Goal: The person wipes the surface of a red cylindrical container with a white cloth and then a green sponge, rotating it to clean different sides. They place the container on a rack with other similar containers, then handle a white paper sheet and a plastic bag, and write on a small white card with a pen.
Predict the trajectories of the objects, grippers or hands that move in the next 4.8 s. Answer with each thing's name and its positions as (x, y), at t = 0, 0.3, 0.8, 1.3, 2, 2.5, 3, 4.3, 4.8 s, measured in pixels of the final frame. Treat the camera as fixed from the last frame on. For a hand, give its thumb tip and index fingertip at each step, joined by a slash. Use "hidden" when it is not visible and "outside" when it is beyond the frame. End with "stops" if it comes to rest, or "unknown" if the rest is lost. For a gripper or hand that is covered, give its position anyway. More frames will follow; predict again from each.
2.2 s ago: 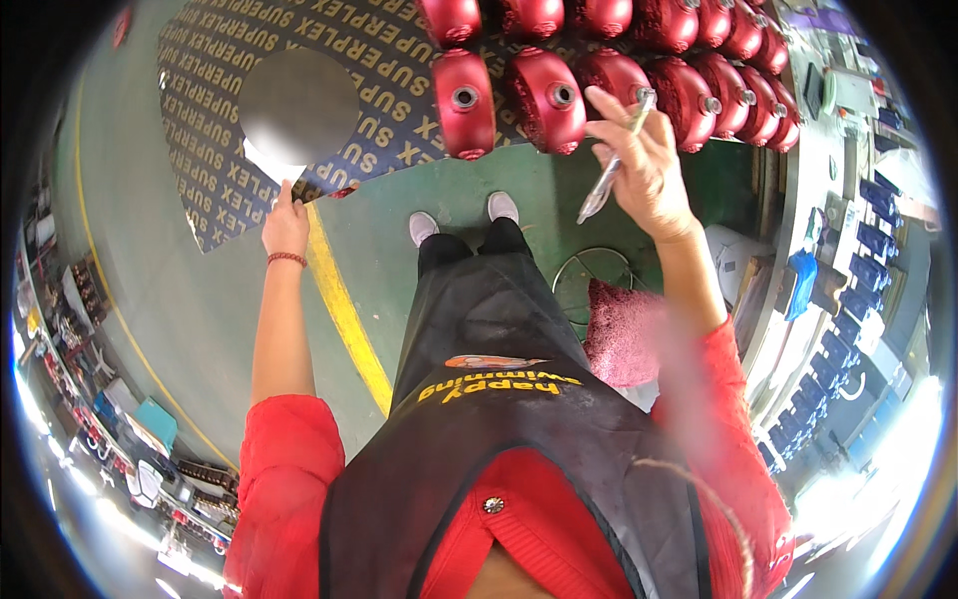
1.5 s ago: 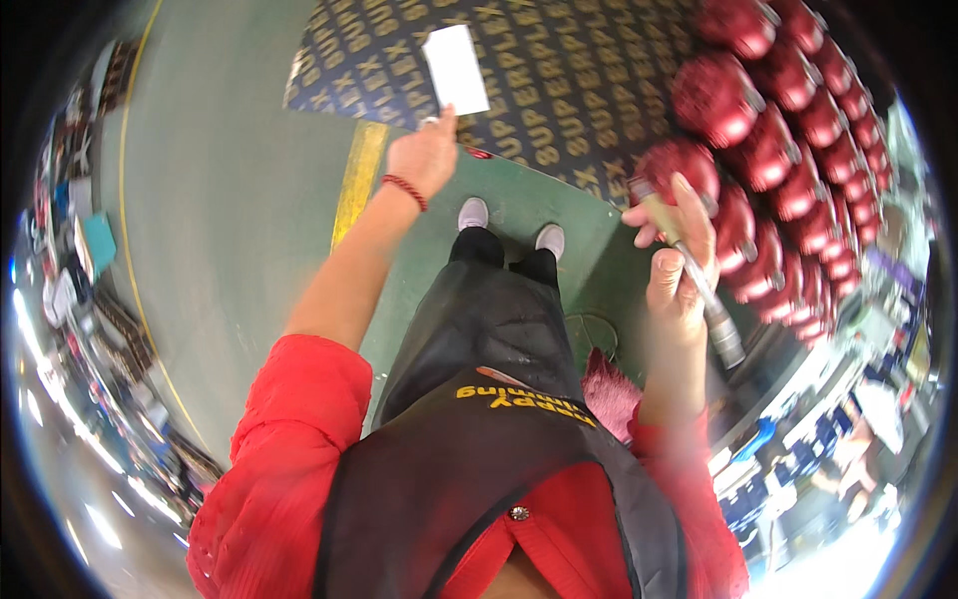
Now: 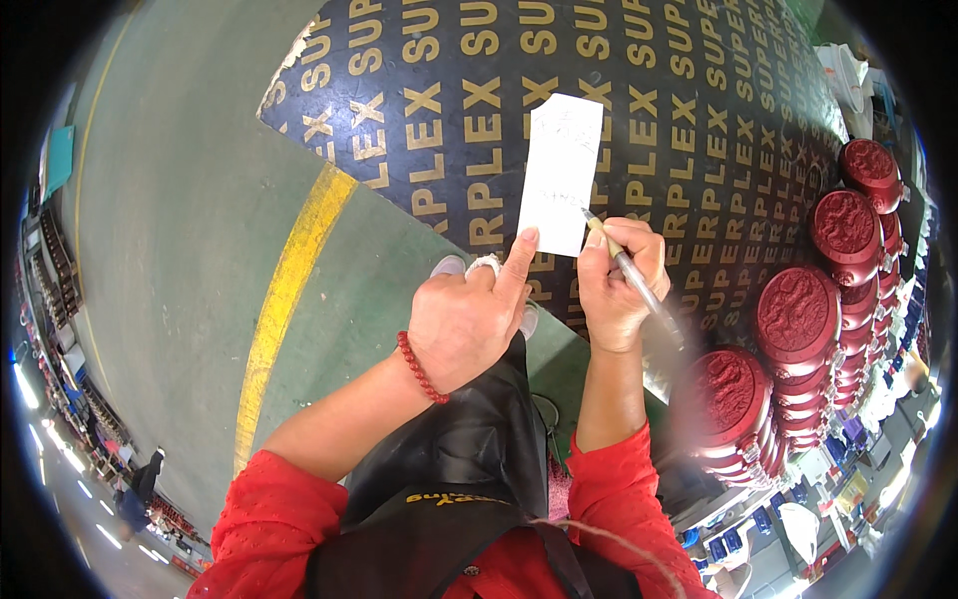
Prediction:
small white paper card: hidden hidden (561, 173) (561, 172) (564, 173) (552, 175) (687, 206) stops
silver pen with pale grip: (633, 277) (640, 275) (637, 276) (636, 273) (626, 268) (639, 301) (610, 404) (667, 596) (810, 578)
right hand: (592, 232)/(612, 228) (594, 229)/(617, 226) (594, 232)/(614, 230) (594, 230)/(616, 227) (580, 228)/(601, 222) (628, 269)/(630, 243) (591, 380)/(601, 374) outside (818, 571)/(817, 572)

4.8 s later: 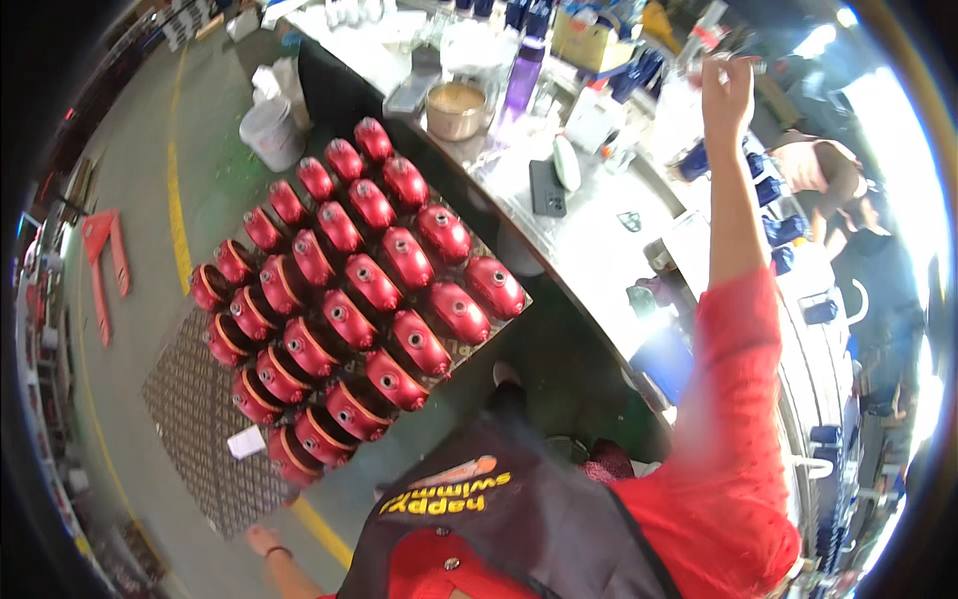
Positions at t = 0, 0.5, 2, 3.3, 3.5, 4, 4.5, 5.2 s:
small clear glass bottle: (617, 150) (617, 150) (622, 185) (269, 422) (268, 425) (253, 439) stops
stool with maroon cushion: (606, 463) (606, 463) (606, 463) (606, 463) (606, 463) (606, 463) (580, 504) (592, 513)
left hand: (264, 521)/(259, 521) (375, 559)/(376, 563) (400, 543)/(402, 544) (518, 586)/(518, 584) (465, 593)/(466, 590) (275, 545)/(277, 540) (394, 540)/(394, 531) (469, 507)/(467, 498)
right hand: (705, 58)/(715, 58) (620, 37)/(618, 34) (633, 167)/(632, 175) (268, 434)/(257, 406) (263, 444)/(262, 409) (345, 500)/(339, 481) (554, 563)/(562, 559) (552, 587)/(559, 585)

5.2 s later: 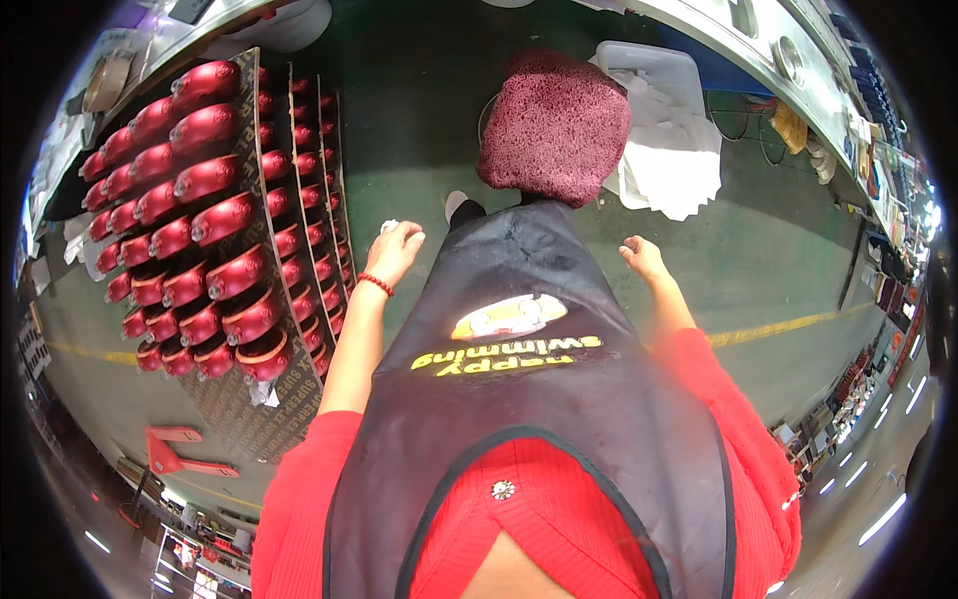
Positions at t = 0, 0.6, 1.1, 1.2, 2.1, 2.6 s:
stool with maroon cushion: (554, 129) (553, 116) (468, 63) (449, 53) (396, 24) (365, 29)
left hand: (421, 237)/(417, 231) (528, 136)/(497, 117) (429, 71)/(406, 76) (404, 62)/(380, 68) (351, 6)/(313, 10) (431, 257)/(427, 257)
right hand: (618, 247)/(626, 240) (612, 160)/(628, 163) (537, 65)/(549, 58) (512, 43)/(524, 34) (482, 65)/(486, 58) (644, 283)/(651, 281)

